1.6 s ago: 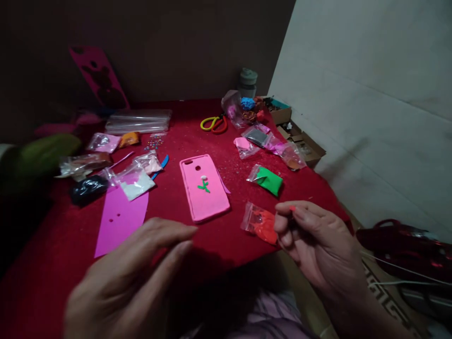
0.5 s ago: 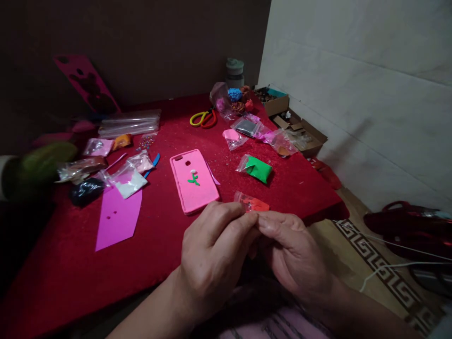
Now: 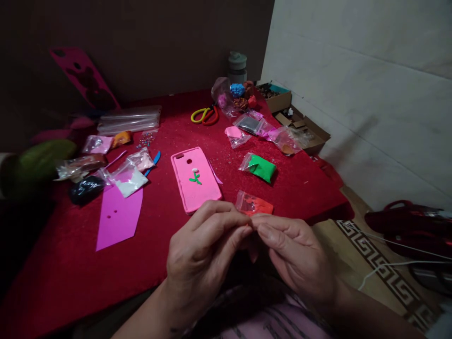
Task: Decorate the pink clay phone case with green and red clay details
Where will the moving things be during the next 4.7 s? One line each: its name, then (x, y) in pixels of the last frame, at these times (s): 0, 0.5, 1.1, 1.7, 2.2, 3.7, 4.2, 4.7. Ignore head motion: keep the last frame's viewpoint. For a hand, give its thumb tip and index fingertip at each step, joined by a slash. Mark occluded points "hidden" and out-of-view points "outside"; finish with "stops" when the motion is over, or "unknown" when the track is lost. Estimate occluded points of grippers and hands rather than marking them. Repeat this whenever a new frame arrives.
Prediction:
small plastic bag of red clay: (256, 205) (256, 205) (256, 205) (252, 212) (252, 211) (248, 225) (249, 230) (251, 227)
left hand: (245, 229)/(255, 227) (243, 231)/(251, 215) (219, 203)/(220, 219) (218, 210)/(228, 211) (213, 210)/(224, 219) (232, 227)/(237, 233) (238, 236)/(236, 244) (236, 228)/(232, 242)
right hand: (258, 225)/(251, 252) (255, 222)/(246, 247) (274, 210)/(262, 210) (248, 218)/(246, 192) (247, 215)/(246, 189) (247, 230)/(237, 203) (246, 234)/(233, 204) (249, 232)/(239, 198)

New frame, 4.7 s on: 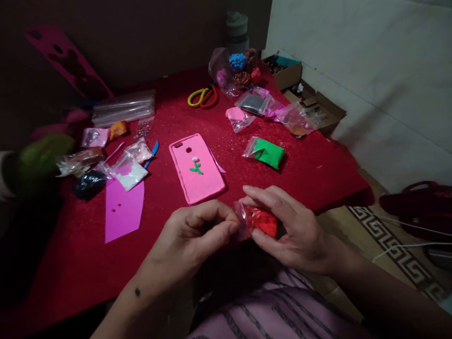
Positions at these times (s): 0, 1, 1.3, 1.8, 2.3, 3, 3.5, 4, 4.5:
small plastic bag of red clay: (257, 220) (261, 205) (264, 204) (264, 203) (265, 204) (265, 203) (263, 204) (263, 204) (262, 208)
left hand: (240, 222)/(237, 236) (220, 214)/(223, 214) (219, 211)/(223, 207) (202, 203)/(209, 220) (208, 200)/(217, 217) (205, 208)/(213, 214) (205, 209)/(210, 212) (212, 205)/(217, 218) (244, 217)/(242, 225)
right hand: (255, 224)/(242, 189) (260, 210)/(253, 177) (261, 211)/(257, 177) (262, 209)/(257, 177) (262, 210)/(257, 177) (262, 211)/(258, 178) (262, 211)/(257, 179) (262, 211)/(257, 178) (262, 215)/(252, 181)

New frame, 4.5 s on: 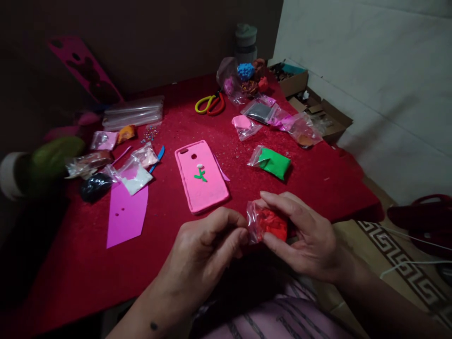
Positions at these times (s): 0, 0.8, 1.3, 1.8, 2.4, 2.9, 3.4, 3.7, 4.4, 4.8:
left hand: (248, 231)/(246, 238) (253, 234)/(259, 231) (252, 228)/(254, 236) (255, 226)/(255, 237) (240, 218)/(239, 223) (223, 218)/(231, 214) (219, 215)/(226, 211) (216, 212)/(221, 203) (211, 208)/(217, 201) (210, 212)/(212, 202)
right hand: (267, 228)/(259, 195) (262, 231)/(254, 199) (263, 233)/(258, 193) (267, 232)/(266, 184) (271, 227)/(272, 180) (268, 228)/(270, 183) (269, 229)/(267, 187) (268, 227)/(265, 190) (268, 225)/(261, 197) (268, 223)/(261, 197)

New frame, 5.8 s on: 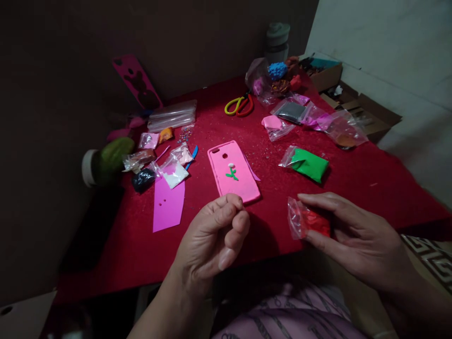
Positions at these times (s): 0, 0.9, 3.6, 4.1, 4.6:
small plastic bag of red clay: (309, 221) (309, 222) hidden hidden (250, 212)
left hand: (236, 208)/(240, 206) (232, 214)/(234, 218) (150, 213)/(154, 210) (156, 208)/(161, 207) (145, 218)/(146, 220)

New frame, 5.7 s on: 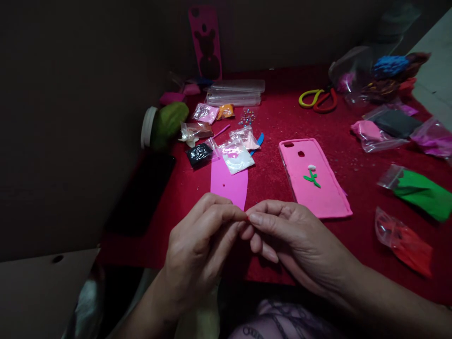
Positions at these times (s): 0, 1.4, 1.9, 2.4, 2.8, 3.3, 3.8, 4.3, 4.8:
tiny red clay ball: hidden hidden hidden (261, 213) (265, 217) (268, 216) (271, 215) stops
left hand: (235, 222)/(249, 224) (240, 224)/(249, 218) (242, 226)/(255, 225) (232, 215)/(239, 214) (235, 215)/(241, 212) (233, 220)/(228, 219) (209, 207)/(213, 222) (222, 216)/(222, 213) (209, 205)/(215, 226)
right hand: (244, 213)/(244, 229) (247, 215)/(247, 226) (248, 221)/(252, 227) (257, 210)/(249, 215) (262, 218)/(253, 212) (266, 226)/(261, 219) (263, 208)/(257, 208) (271, 207)/(268, 218) (270, 207)/(266, 219)

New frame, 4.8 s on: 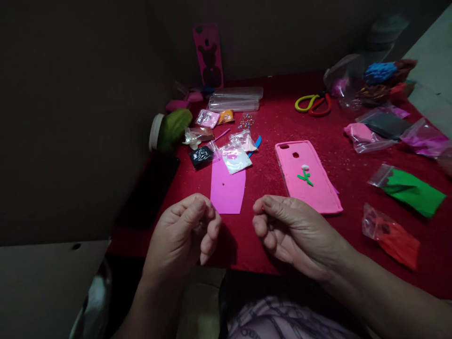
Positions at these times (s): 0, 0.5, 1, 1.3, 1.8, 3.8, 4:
tiny red clay ball: (263, 207) hidden hidden hidden hidden hidden (258, 187)
left hand: (207, 198)/(213, 218) (214, 206)/(222, 213) (211, 204)/(216, 219) (213, 211)/(218, 214) (211, 189)/(200, 205) (245, 196)/(245, 219) (344, 234)/(339, 246)
right hand: (259, 199)/(257, 211) (252, 207)/(248, 209) (254, 205)/(253, 212) (254, 213)/(252, 209) (231, 201)/(245, 209) unknown

